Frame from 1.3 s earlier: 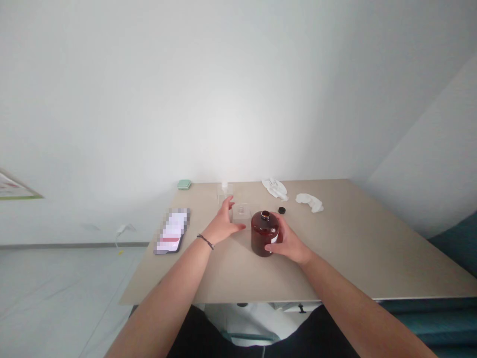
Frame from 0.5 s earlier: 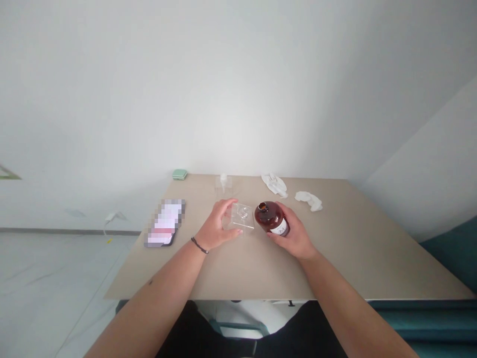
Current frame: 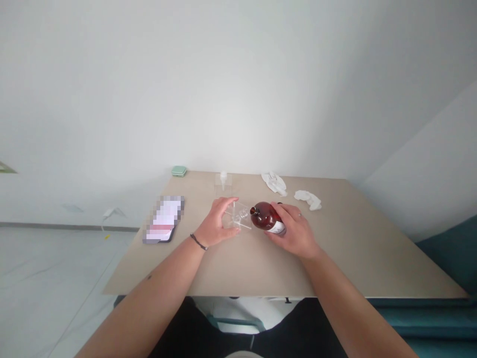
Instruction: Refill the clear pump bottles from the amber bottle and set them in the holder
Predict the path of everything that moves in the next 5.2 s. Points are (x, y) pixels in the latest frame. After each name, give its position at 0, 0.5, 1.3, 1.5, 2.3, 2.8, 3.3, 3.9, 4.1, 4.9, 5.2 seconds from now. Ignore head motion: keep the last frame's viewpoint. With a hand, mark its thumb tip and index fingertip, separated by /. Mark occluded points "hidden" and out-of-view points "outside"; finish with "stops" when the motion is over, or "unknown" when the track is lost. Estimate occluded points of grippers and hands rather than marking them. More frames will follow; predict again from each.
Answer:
right hand: (268, 229)/(270, 203) (272, 229)/(267, 204) (273, 225)/(263, 201) (275, 223)/(263, 200) (276, 219)/(260, 199) stops

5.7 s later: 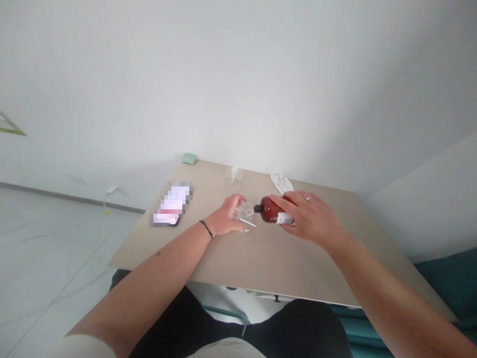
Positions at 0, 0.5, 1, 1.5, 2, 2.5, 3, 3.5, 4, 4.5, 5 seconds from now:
right hand: (285, 217)/(271, 199) (279, 222)/(272, 197) (275, 210)/(282, 187) (275, 221)/(277, 194) (279, 219)/(274, 196) (281, 216)/(273, 196) (283, 215)/(272, 195) (285, 213)/(271, 195) (284, 212)/(270, 195) (285, 212)/(270, 195) (281, 214)/(272, 194)

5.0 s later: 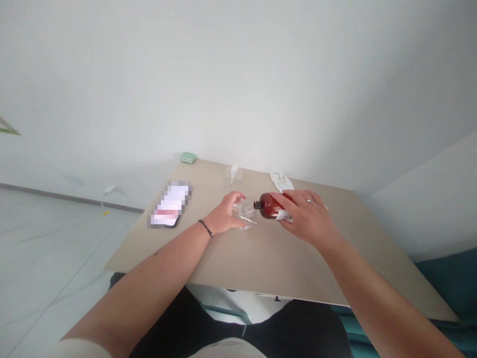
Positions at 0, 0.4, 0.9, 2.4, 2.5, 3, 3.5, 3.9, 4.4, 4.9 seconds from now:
amber bottle with white label: (275, 206) (286, 198) (277, 185) (272, 189) stops
crumpled white tissue: (320, 205) (320, 205) (320, 205) (312, 201) (312, 201) (276, 205) (264, 204) (261, 205) (262, 212) (258, 215)
right hand: (282, 214)/(273, 194) (279, 206)/(292, 180) (269, 190)/(289, 172) (310, 204)/(304, 200) (311, 205)/(304, 200) (273, 205)/(260, 196) (250, 201)/(242, 200) (258, 200)/(247, 198) (260, 214)/(255, 202) (261, 222)/(252, 208)

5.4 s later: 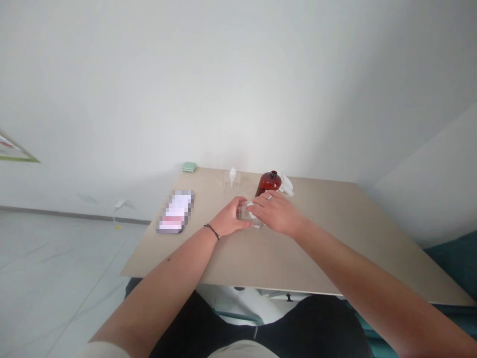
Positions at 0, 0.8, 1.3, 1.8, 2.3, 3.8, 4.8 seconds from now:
crumpled white tissue: (252, 210) (252, 223) (245, 214) (244, 211) (251, 242) (316, 202) (316, 202)
right hand: (256, 212)/(251, 211) (245, 206)/(244, 207) (246, 197)/(243, 196) (246, 195)/(238, 193) (249, 221)/(241, 221) (292, 199)/(289, 196) (306, 196)/(308, 188)

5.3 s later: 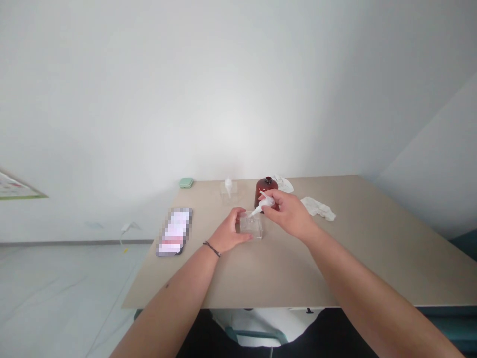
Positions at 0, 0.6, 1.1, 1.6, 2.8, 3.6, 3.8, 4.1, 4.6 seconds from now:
white pump head with tube: (265, 203) (251, 212) stops
left hand: (252, 237)/(245, 213) (253, 238)/(246, 213) (253, 235)/(256, 209) (252, 235)/(257, 208) (254, 236)/(256, 209) stops
right hand: (264, 207)/(260, 202) (247, 218)/(255, 218) (249, 218)/(249, 214) (253, 217)/(250, 211) (251, 219)/(250, 210) stops

